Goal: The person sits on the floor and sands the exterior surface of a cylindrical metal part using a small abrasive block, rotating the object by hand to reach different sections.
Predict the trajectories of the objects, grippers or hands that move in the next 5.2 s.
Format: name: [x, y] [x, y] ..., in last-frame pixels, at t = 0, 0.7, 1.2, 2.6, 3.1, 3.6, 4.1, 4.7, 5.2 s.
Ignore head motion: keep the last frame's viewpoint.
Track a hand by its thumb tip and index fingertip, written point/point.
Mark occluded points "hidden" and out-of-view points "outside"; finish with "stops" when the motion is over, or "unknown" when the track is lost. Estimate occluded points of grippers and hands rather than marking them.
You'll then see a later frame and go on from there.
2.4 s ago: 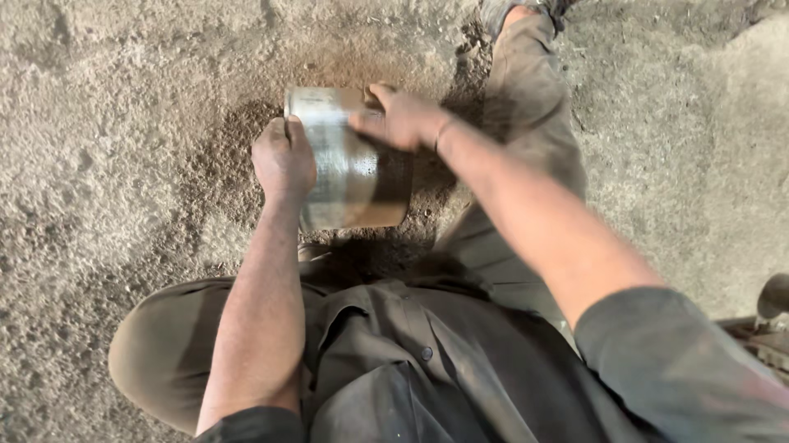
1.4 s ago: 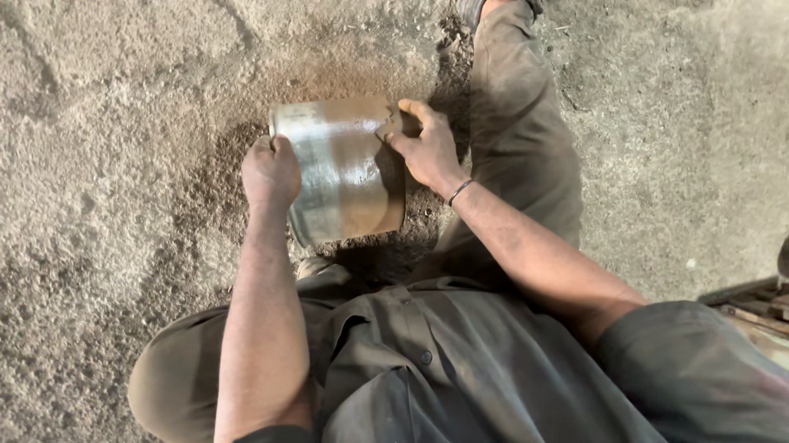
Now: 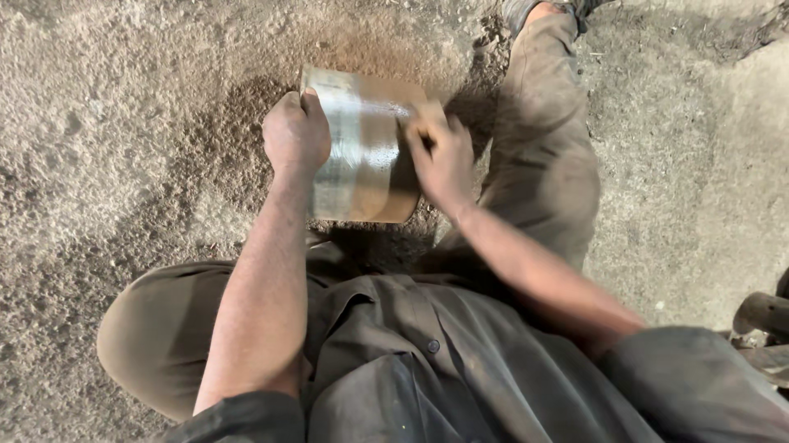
small abrasive pad: [412, 124] [401, 108] [395, 99] [401, 98] [401, 93] [407, 97] [404, 91] [408, 109] [408, 130]
right hand: [406, 127]/[407, 124] [400, 110]/[398, 109] [397, 109]/[397, 110] [403, 108]/[403, 112] [399, 101]/[399, 102] [403, 94]/[405, 96] [402, 88]/[403, 89] [404, 116]/[404, 114] [398, 131]/[401, 129]

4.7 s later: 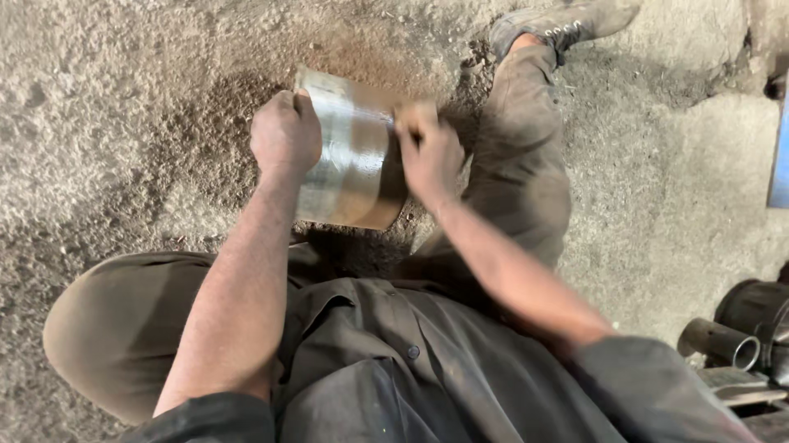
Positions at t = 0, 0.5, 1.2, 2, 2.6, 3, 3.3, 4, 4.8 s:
small abrasive pad: [403, 122] [402, 142] [391, 129] [387, 151] [378, 112] [385, 140] [389, 119] [384, 120] [395, 147]
right hand: [399, 127]/[399, 126] [392, 142]/[395, 141] [385, 136]/[388, 133] [384, 163]/[390, 158] [377, 121]/[378, 117] [383, 155]/[386, 152] [384, 135]/[390, 126] [384, 135]/[384, 128] [390, 156]/[392, 150]

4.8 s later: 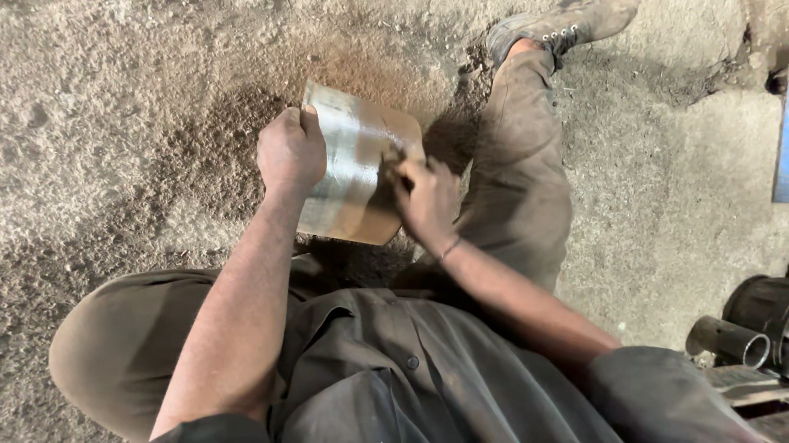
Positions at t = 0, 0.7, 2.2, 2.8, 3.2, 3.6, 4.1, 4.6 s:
small abrasive pad: [393, 161] [370, 124] [364, 117] [380, 170] [372, 135] [361, 113] [367, 115] [409, 80]
left hand: [308, 110]/[304, 140] [306, 116]/[305, 146] [304, 114]/[306, 141] [306, 109]/[305, 133] [298, 108]/[308, 115] [300, 107]/[315, 124] [300, 108]/[310, 127] [307, 111]/[306, 134]
right hand: [388, 170]/[390, 165] [366, 133]/[369, 136] [360, 134]/[364, 129] [370, 180]/[368, 174] [371, 159]/[371, 151] [359, 124]/[361, 119] [364, 127]/[367, 120] [406, 80]/[405, 84]

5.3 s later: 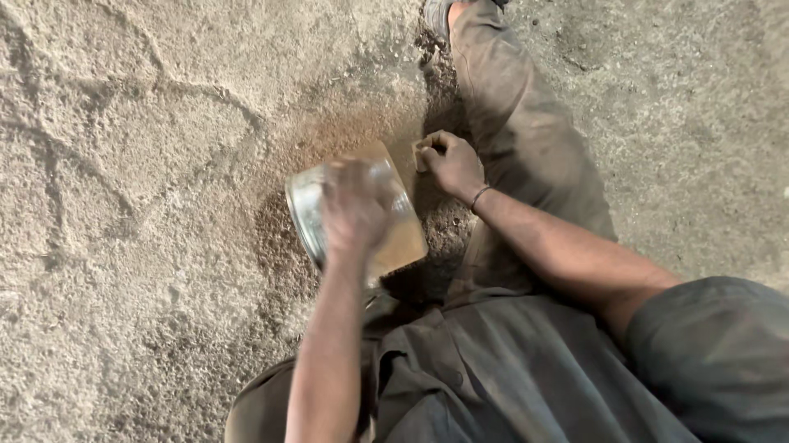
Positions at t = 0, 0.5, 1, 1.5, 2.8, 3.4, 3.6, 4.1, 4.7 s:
small abrasive pad: [423, 155] [420, 161] [379, 216] [364, 216] [361, 192] [384, 218] [363, 182] [349, 166] [367, 196]
left hand: [379, 173]/[353, 157] [327, 174]/[310, 167] [307, 190]/[284, 190] [298, 191]/[284, 202] [287, 192]/[284, 206] [288, 194]/[294, 206] [289, 193]/[296, 204] [292, 192]/[300, 209] [295, 193]/[304, 211]
right hand: [423, 150]/[421, 148] [425, 155]/[434, 131] [404, 217]/[380, 202] [377, 230]/[361, 202] [368, 203]/[361, 194] [384, 224]/[372, 207] [364, 194]/[360, 175] [339, 210]/[345, 153] [384, 256]/[356, 192]

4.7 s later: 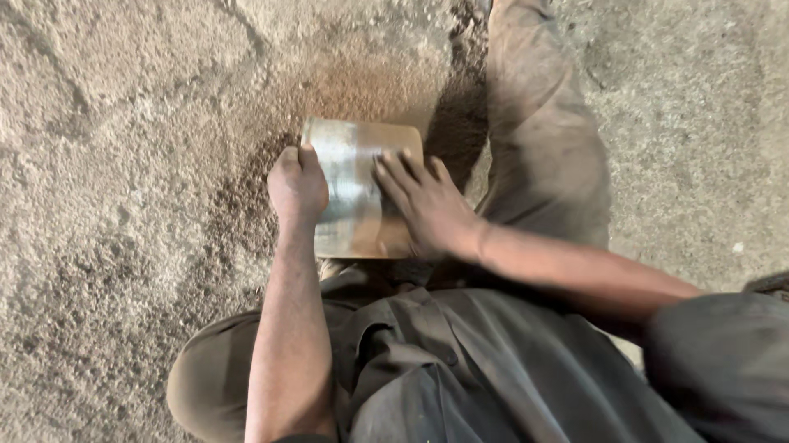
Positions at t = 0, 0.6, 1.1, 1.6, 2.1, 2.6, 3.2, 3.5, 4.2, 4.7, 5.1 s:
small abrasive pad: [386, 169] [372, 174] [369, 171] [354, 154] [350, 147] [354, 149] [360, 165] [354, 151] [380, 191] [379, 192] [381, 184]
right hand: [388, 235]/[375, 162] [373, 254]/[369, 173] [381, 224]/[352, 163] [351, 223]/[337, 148] [336, 219]/[334, 137] [361, 213]/[340, 142] [393, 188]/[322, 158] [378, 176]/[332, 148] [387, 256]/[376, 188] [391, 260]/[377, 188] [395, 261]/[382, 185]

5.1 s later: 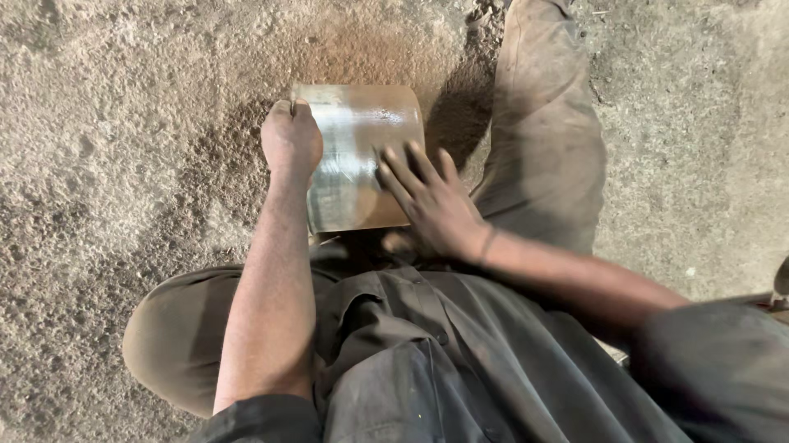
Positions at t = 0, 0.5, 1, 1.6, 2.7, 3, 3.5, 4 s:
small abrasive pad: [386, 162] [394, 167] [387, 171] [377, 142] [362, 117] [390, 160] [392, 148] [397, 142]
right hand: [387, 244]/[386, 164] [397, 247]/[392, 168] [391, 253]/[385, 174] [368, 230]/[373, 148] [353, 187]/[368, 111] [382, 240]/[389, 162] [382, 237]/[391, 151] [383, 220]/[388, 134]

